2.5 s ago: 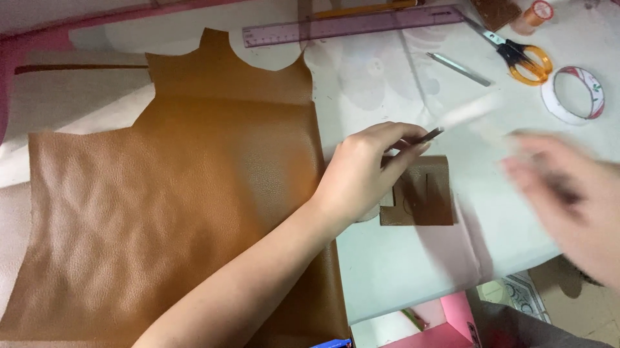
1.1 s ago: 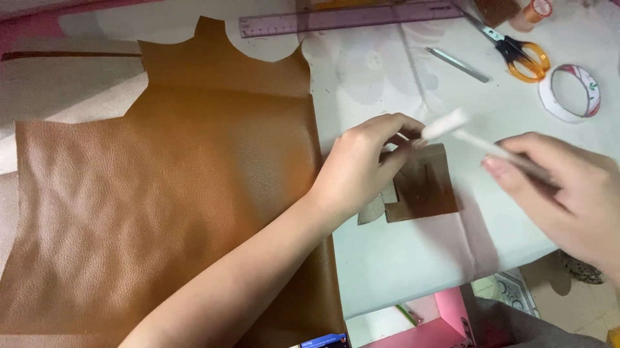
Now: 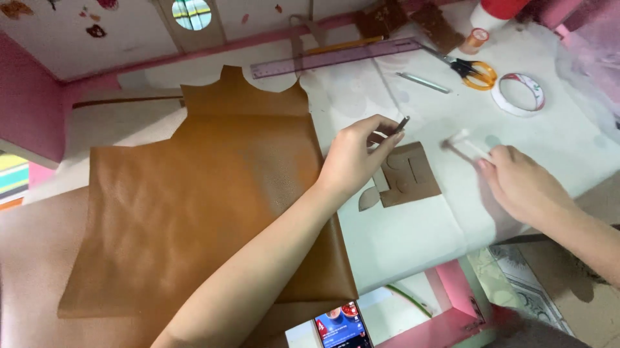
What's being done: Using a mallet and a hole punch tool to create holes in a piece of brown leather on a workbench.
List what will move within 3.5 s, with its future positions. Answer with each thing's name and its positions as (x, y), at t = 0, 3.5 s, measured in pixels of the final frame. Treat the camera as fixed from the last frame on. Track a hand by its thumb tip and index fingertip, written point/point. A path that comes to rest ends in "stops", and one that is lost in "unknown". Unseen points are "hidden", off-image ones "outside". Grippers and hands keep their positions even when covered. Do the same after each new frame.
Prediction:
right hand: (485, 162)/(499, 170) (564, 192)/(576, 180)

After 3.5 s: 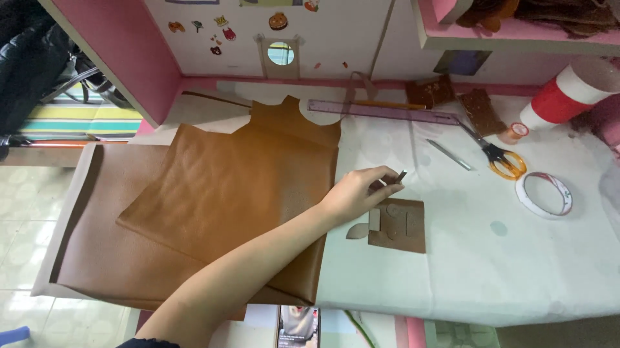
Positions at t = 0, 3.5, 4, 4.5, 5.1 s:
small white mallet: hidden (403, 176) (402, 178) (397, 180) (388, 175)
right hand: (563, 312)/(580, 306) (380, 192)/(403, 207) (378, 194)/(403, 211) (379, 197)/(397, 209) (376, 195)/(392, 205)

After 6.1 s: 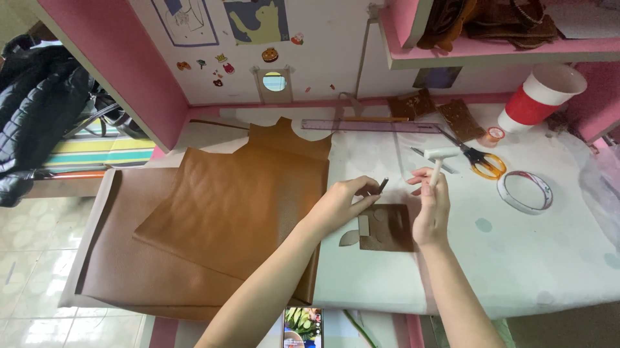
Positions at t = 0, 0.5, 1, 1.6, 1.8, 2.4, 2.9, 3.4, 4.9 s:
small white mallet: (436, 171) (419, 167) (404, 180) (418, 179) (415, 183) (421, 175) (422, 186) (441, 183) (468, 182)
dark metal hole punch: (379, 189) (369, 184) (370, 184) (370, 182) (370, 183) (371, 185) (371, 187) (372, 185) (365, 183)
left hand: (374, 200)/(379, 191) (366, 191)/(372, 183) (367, 191)/(371, 183) (368, 188)/(370, 182) (369, 188)/(371, 183) (372, 187)/(370, 187) (371, 192)/(372, 186) (371, 191)/(371, 185) (365, 189)/(362, 188)
right hand: (428, 182)/(414, 173) (417, 180)/(412, 174) (410, 195)/(411, 184) (417, 190)/(418, 183) (416, 190)/(418, 184) (424, 185)/(423, 174) (421, 185)/(425, 179) (435, 183)/(442, 185) (448, 210)/(455, 202)

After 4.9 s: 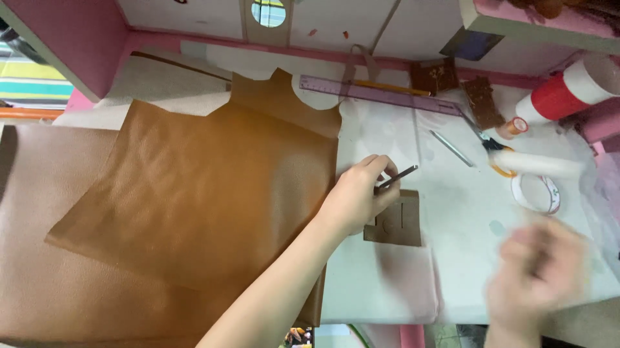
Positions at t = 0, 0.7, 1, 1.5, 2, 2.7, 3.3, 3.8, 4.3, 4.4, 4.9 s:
small white mallet: (534, 196) (619, 256) (492, 211) (457, 198) (446, 218) (461, 208) (455, 206) (469, 201) (471, 213) (519, 224) (441, 202)
left hand: (394, 187)/(391, 185) (400, 189)/(395, 190) (403, 188)/(394, 190) (405, 187)/(393, 189) (398, 188)/(392, 185) (413, 185)/(399, 183) (410, 181)/(406, 178) (409, 184)/(408, 178) (409, 185)/(403, 178) stops
right hand: (501, 226)/(509, 217) (575, 289)/(567, 284) (512, 247)/(495, 239) (478, 230)/(453, 227) (460, 240)/(451, 243) (459, 239)/(449, 233) (469, 255)/(440, 225) (443, 242)/(425, 259) (464, 261)/(448, 292) (483, 283)/(451, 304) (444, 250)/(433, 285)

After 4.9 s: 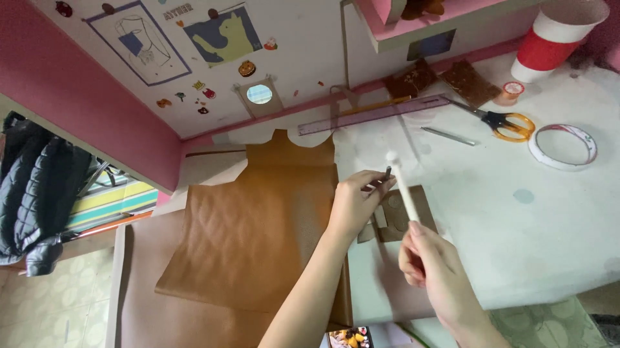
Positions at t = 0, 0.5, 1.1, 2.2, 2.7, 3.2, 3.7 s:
small white mallet: (404, 190) (447, 183) (398, 200) (405, 199) (423, 198) (458, 205) (390, 214)
right hand: (418, 230)/(422, 264) (447, 239)/(440, 273) (412, 235)/(408, 268) (421, 234)/(415, 273) (433, 247)/(426, 286) (429, 263)/(430, 302) (388, 251)/(399, 288)

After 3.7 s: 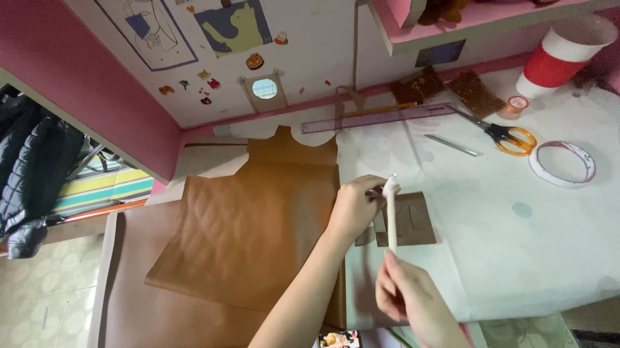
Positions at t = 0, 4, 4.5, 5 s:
small white mallet: (391, 217) (381, 167) (379, 167) (376, 168)
dark metal hole punch: (379, 192) (387, 180) stops
right hand: (388, 254)/(396, 292) (385, 186)/(405, 194) stops

